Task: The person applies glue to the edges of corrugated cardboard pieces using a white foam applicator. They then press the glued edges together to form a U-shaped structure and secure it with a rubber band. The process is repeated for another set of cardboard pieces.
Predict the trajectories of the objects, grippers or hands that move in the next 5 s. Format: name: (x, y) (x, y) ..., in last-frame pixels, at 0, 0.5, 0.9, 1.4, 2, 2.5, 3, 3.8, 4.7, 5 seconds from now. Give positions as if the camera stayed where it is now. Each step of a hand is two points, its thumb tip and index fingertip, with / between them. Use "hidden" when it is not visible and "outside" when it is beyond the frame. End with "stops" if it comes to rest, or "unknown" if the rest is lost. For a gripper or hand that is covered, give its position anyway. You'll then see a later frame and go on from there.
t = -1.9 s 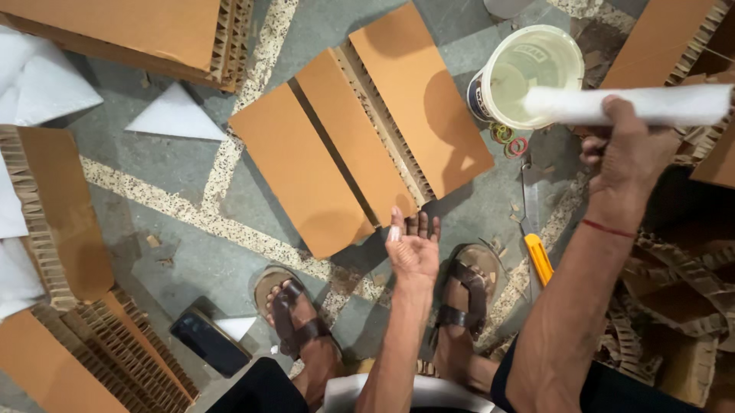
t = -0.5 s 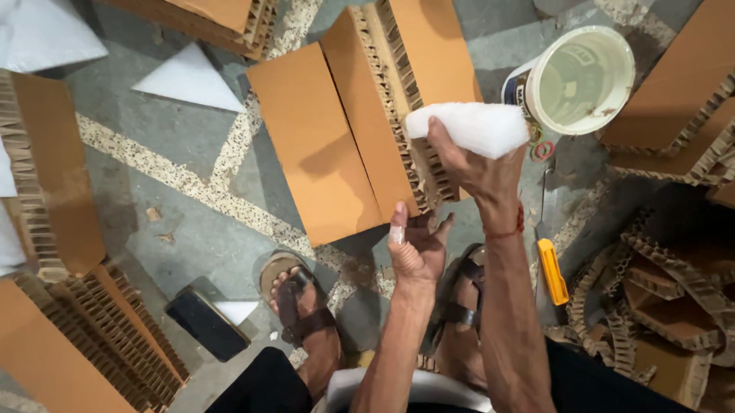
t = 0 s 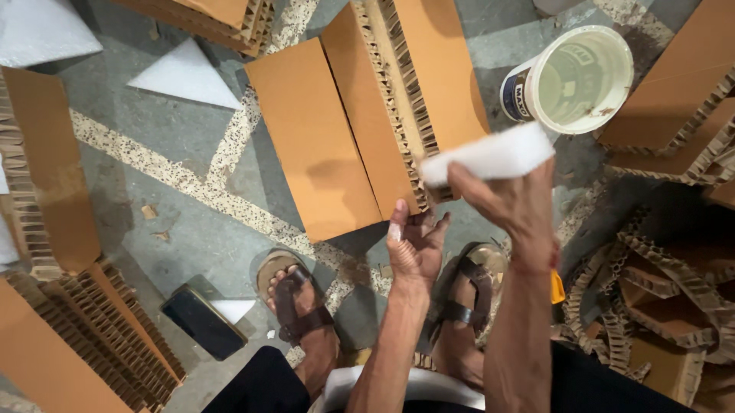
grooved honeycomb cardboard panel: (366, 117) (368, 121) (370, 119) (369, 118) (370, 111) (372, 109) (385, 118) stops
white foam applicator: (488, 156) (482, 188) (483, 145) (494, 166) (479, 193) (496, 199) (699, 140) (613, 62) (680, 94) (630, 132)
left hand: (400, 205)/(411, 196) (399, 206)/(416, 193) (399, 206)/(412, 194) (397, 204)/(410, 193) (399, 201)/(409, 199) (398, 202)/(406, 193) (430, 225)/(429, 230) (388, 183)/(381, 127) (397, 187)/(384, 125) (399, 185)/(385, 123)
right hand: (453, 169)/(461, 160) (454, 210)/(468, 175) (445, 169)/(462, 152) (454, 178)/(474, 166) (442, 207)/(451, 188) (462, 222)/(474, 191) (641, 133)/(703, 119) (575, 82)/(605, 67) (653, 95)/(649, 99) (607, 140)/(601, 139)

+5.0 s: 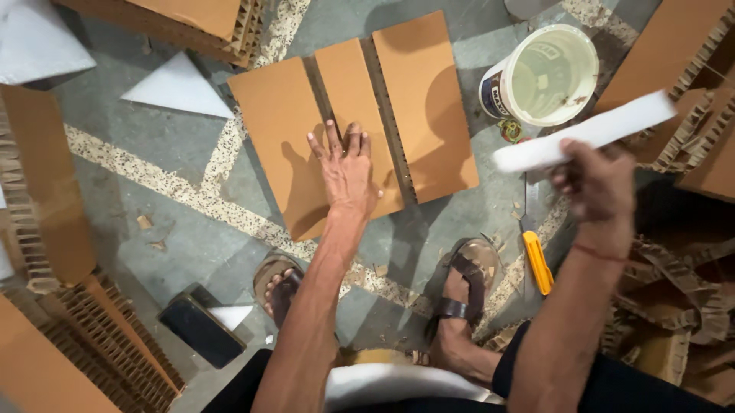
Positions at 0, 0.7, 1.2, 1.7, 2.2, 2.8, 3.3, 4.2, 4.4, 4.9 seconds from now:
white foam applicator: (586, 133) (440, 221) (424, 193) (405, 124) (395, 27) (393, 11) (422, 132) (411, 68) (419, 126) (421, 77)
left hand: (377, 191)/(361, 131) (360, 177)/(358, 130) (364, 178)/(359, 132) (366, 183)/(357, 135) (368, 178)/(360, 133) (363, 179)/(359, 134) (367, 179)/(359, 133) (367, 176)/(358, 134) stops
right hand: (567, 141)/(562, 141) (418, 210)/(436, 206) (405, 174)/(417, 172) (386, 106)/(397, 107) (370, 21)/(387, 18) (370, 45)/(391, 26) (412, 160)/(431, 146) (390, 99)/(417, 87) (398, 149)/(419, 139) (395, 93)/(417, 81)

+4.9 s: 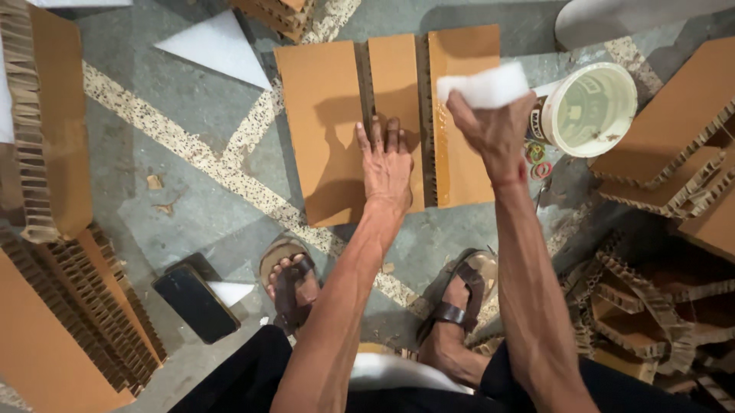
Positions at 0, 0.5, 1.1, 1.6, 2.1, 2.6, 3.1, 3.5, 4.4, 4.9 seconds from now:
white foam applicator: (485, 86) (462, 141) (462, 92) (471, 191) (471, 198) (486, 217) (475, 196) (473, 118) (474, 177) (500, 62)
right hand: (454, 96)/(479, 88) (438, 159)/(456, 152) (439, 103)/(469, 99) (454, 203)/(467, 184) (456, 214)/(468, 200) (459, 213)/(469, 205) (457, 178)/(463, 172) (454, 102)/(462, 105) (448, 191)/(469, 184) (465, 71)/(481, 64)

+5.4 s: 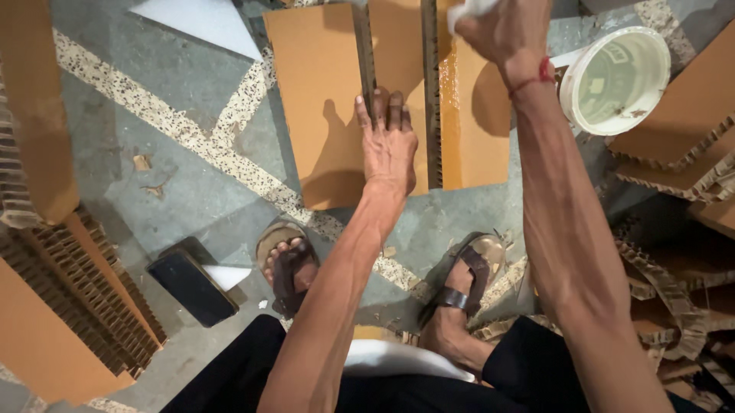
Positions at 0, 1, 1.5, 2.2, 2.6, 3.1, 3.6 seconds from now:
grooved honeycomb cardboard panel: (399, 94) (401, 102) (420, 91) (422, 93) (422, 97) (412, 90) (404, 101)
white foam applicator: (471, 9) (628, 74) (694, 84) (712, 106) (669, 119) (449, 207) (405, 220)
left hand: (395, 155)/(397, 105) (320, 160)/(295, 147) (345, 166)/(319, 157) (351, 170)/(314, 128) (357, 176)/(323, 131) (358, 182)/(315, 131) (352, 178)/(307, 127)
right hand: (471, 11)/(483, 7) (597, 89)/(623, 71) (646, 91)/(692, 69) (680, 110)/(677, 110) (645, 128)/(636, 134) (418, 213)/(433, 198) (387, 202)/(391, 191)

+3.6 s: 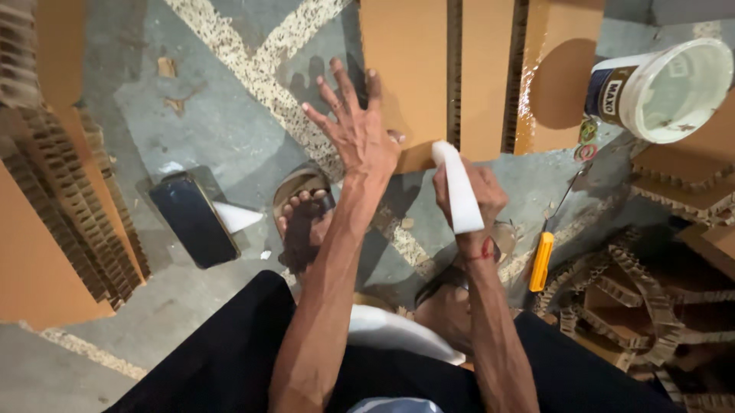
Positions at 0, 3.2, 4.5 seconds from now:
grooved honeycomb cardboard panel: (482, 67) (475, 92) (475, 80)
white foam applicator: (459, 188) (470, 31) (448, 14)
left hand: (399, 138)/(371, 69) (388, 125)/(370, 73) (403, 140)/(374, 78)
right hand: (444, 166)/(453, 155) (445, 52)/(477, 29) (444, 32)/(466, 11)

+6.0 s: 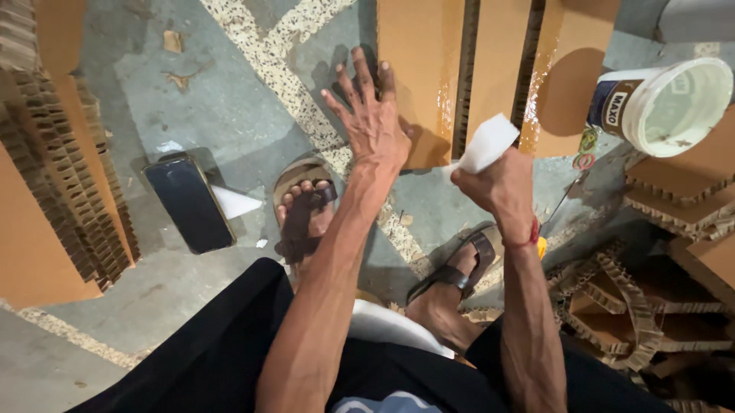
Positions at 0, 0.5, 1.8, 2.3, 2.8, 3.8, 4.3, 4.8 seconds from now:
grooved honeycomb cardboard panel: (497, 64) (479, 86) (495, 74) (498, 69) (487, 76) (494, 78) (489, 76) (484, 71)
white foam applicator: (486, 145) (478, 27) (480, 149) (486, 73) (468, 5) (494, 64) (493, 32) outside
right hand: (455, 167)/(469, 153) (471, 15)/(485, 18) (459, 178)/(473, 164) (453, 67)/(464, 73) (448, 5)/outside (455, 82)/(476, 78) (463, 61)/(488, 43) (478, 4)/outside

